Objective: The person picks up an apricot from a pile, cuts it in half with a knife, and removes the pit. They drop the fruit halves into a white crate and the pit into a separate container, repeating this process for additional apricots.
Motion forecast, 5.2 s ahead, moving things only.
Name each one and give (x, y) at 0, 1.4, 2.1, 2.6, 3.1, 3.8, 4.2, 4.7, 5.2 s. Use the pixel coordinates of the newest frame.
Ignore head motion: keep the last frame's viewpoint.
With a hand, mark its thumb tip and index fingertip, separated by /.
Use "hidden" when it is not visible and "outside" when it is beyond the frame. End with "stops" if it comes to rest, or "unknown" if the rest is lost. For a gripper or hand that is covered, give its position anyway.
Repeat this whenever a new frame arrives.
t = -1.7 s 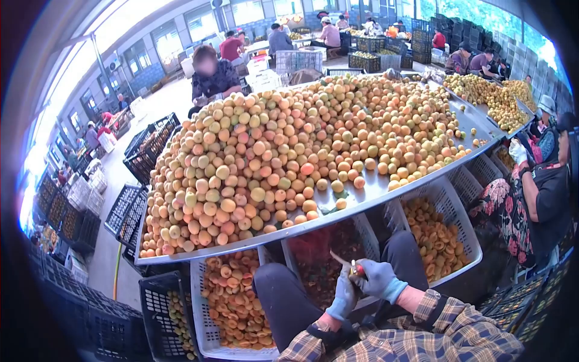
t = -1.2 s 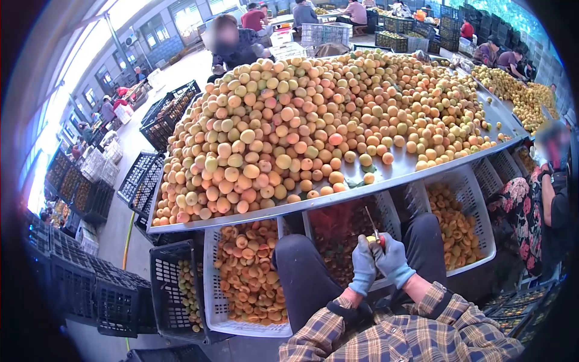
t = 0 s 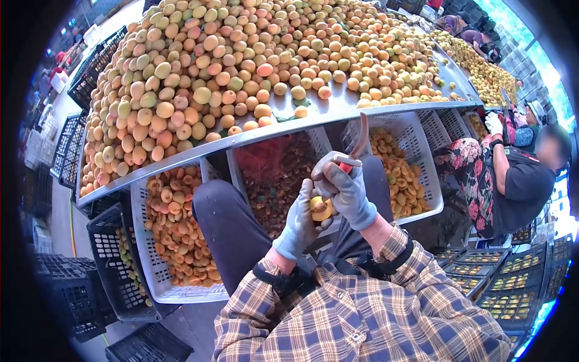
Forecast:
red-handled curved knife: (353, 156) (358, 159) (377, 153) (363, 169) (360, 164) (323, 195) (320, 174) (307, 172) (324, 159)
yellow apricot: (320, 208) (332, 222) (333, 203) (326, 206) (330, 219) (305, 202) (152, 209) hidden hidden
yellow-green apricot: (202, 95) (202, 95) (202, 95) (202, 95) (202, 95) (202, 95) (202, 95) (205, 92) (293, 143)
left hand: (304, 182)/(325, 191) (344, 225)/(335, 203) (325, 185)/(339, 189) (314, 191)/(329, 197) (335, 219)/(333, 211) (290, 184)/(307, 190) (161, 201)/(158, 198) (207, 100)/(206, 78) (296, 146)/(291, 127)
right hand: (328, 163)/(319, 174) (337, 166)/(331, 180) (354, 157)/(343, 165) (342, 163)/(334, 176) (347, 162)/(343, 179) (315, 201)/(313, 199) (317, 188)/(317, 181) (310, 180)/(306, 180) (330, 168)/(321, 174)

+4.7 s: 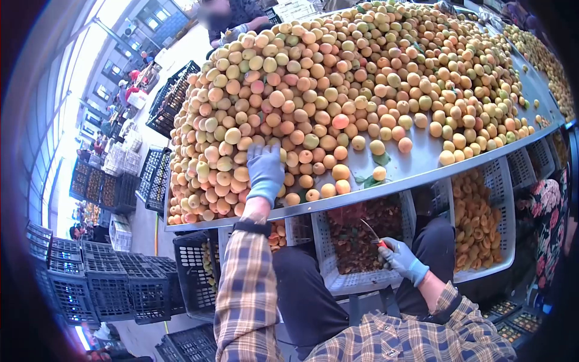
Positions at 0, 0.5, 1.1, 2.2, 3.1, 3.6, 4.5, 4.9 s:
red-handled curved knife: (377, 239) (388, 242) (379, 267) (379, 257) (378, 252) (381, 244) (377, 252) (377, 258)
yellow-green apricot: (280, 155) (358, 232) (359, 246) (363, 234) (364, 238) (375, 237) (371, 240) (369, 243)
left hand: (281, 165)/(277, 143) (356, 244)/(358, 215) (356, 255)/(363, 227) (350, 228)/(366, 226) (353, 231)/(370, 233) (365, 233)/(379, 233) (359, 227)/(373, 238) (356, 228)/(373, 240)
right hand: (378, 248)/(376, 246) (390, 255)/(384, 255) (373, 277)/(380, 270) (374, 264)/(380, 262) (372, 259)/(378, 255) (380, 253)/(388, 250) (376, 260)/(382, 259) (371, 268)/(375, 268)

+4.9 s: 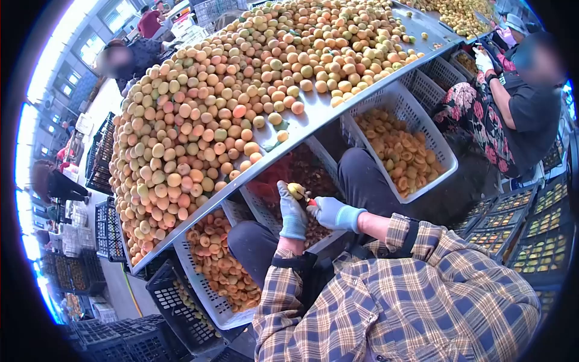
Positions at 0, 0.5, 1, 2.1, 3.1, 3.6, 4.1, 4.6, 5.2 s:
red-handled curved knife: (309, 201) (305, 197) (313, 179) (299, 171) (313, 149) (313, 154) (332, 143) (309, 211) (311, 189)
yellow-green apricot: (296, 191) (295, 190) (307, 191) hidden (311, 204) (305, 205) (314, 200) (281, 208) hidden
left hand: (277, 182)/(298, 187) (279, 182)/(297, 185) (289, 181)/(315, 180) (295, 188)/(304, 179) (290, 184)/(312, 188) (291, 186)/(309, 189) (292, 181)/(317, 186) (262, 195)/(282, 195) (194, 179)/(183, 174)
right hand: (308, 211)/(313, 211) (304, 205)/(310, 206) (314, 198)/(315, 176) (303, 179)/(309, 178) (298, 168)/(289, 171) (296, 162)/(297, 176) (313, 150)/(310, 162) (308, 212)/(310, 203) (312, 199)/(315, 195)

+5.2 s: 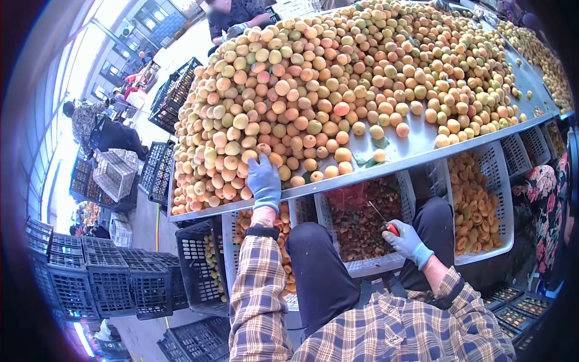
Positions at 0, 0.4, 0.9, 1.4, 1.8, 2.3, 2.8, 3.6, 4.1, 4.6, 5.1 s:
red-handled curved knife: (386, 223) (385, 227) (397, 246) (389, 244) (389, 243) (386, 237) (392, 236) (390, 233) (405, 218) (389, 230) (387, 226)
pinkish-orange apricot: hidden (331, 200) (382, 232) (381, 231) (382, 232) (384, 229) (395, 243) (376, 241) (354, 251) hidden hidden
large orange apricot: (275, 160) (275, 160) (275, 160) (275, 160) (275, 160) (275, 160) (275, 160) (275, 160) (275, 160) (273, 161) (287, 168)
left hand: (272, 165)/(262, 156) (328, 207)/(327, 185) (382, 242)/(379, 213) (378, 231)/(381, 221) (375, 229)/(383, 228) (371, 225)/(391, 226) (389, 243)/(400, 242) (379, 237)/(385, 231) (363, 246)/(360, 239) (284, 176)/(277, 158) (291, 177)/(279, 158)
right hand: (384, 234)/(387, 230) (387, 239)/(379, 238) (396, 257)/(396, 261) (383, 247)/(382, 250) (385, 250)/(385, 251) (386, 245)/(392, 245) (390, 254)/(397, 234) (386, 247)/(384, 232) (393, 226)/(386, 227) (382, 240)/(384, 232) (383, 238)/(386, 231)

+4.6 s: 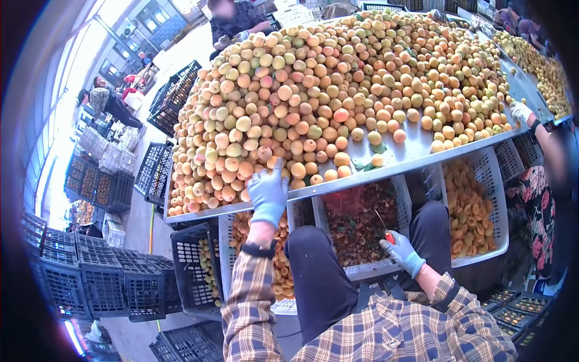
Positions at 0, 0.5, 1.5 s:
red-handled curved knife: (386, 232) (385, 229) (398, 254)
large orange apricot: (274, 164) (289, 170) (383, 239)
left hand: (285, 178)/(279, 160) (293, 178)/(282, 160) (384, 250)/(387, 224)
right hand: (380, 242)/(382, 234) (381, 240)/(384, 234) (398, 264)/(400, 268)

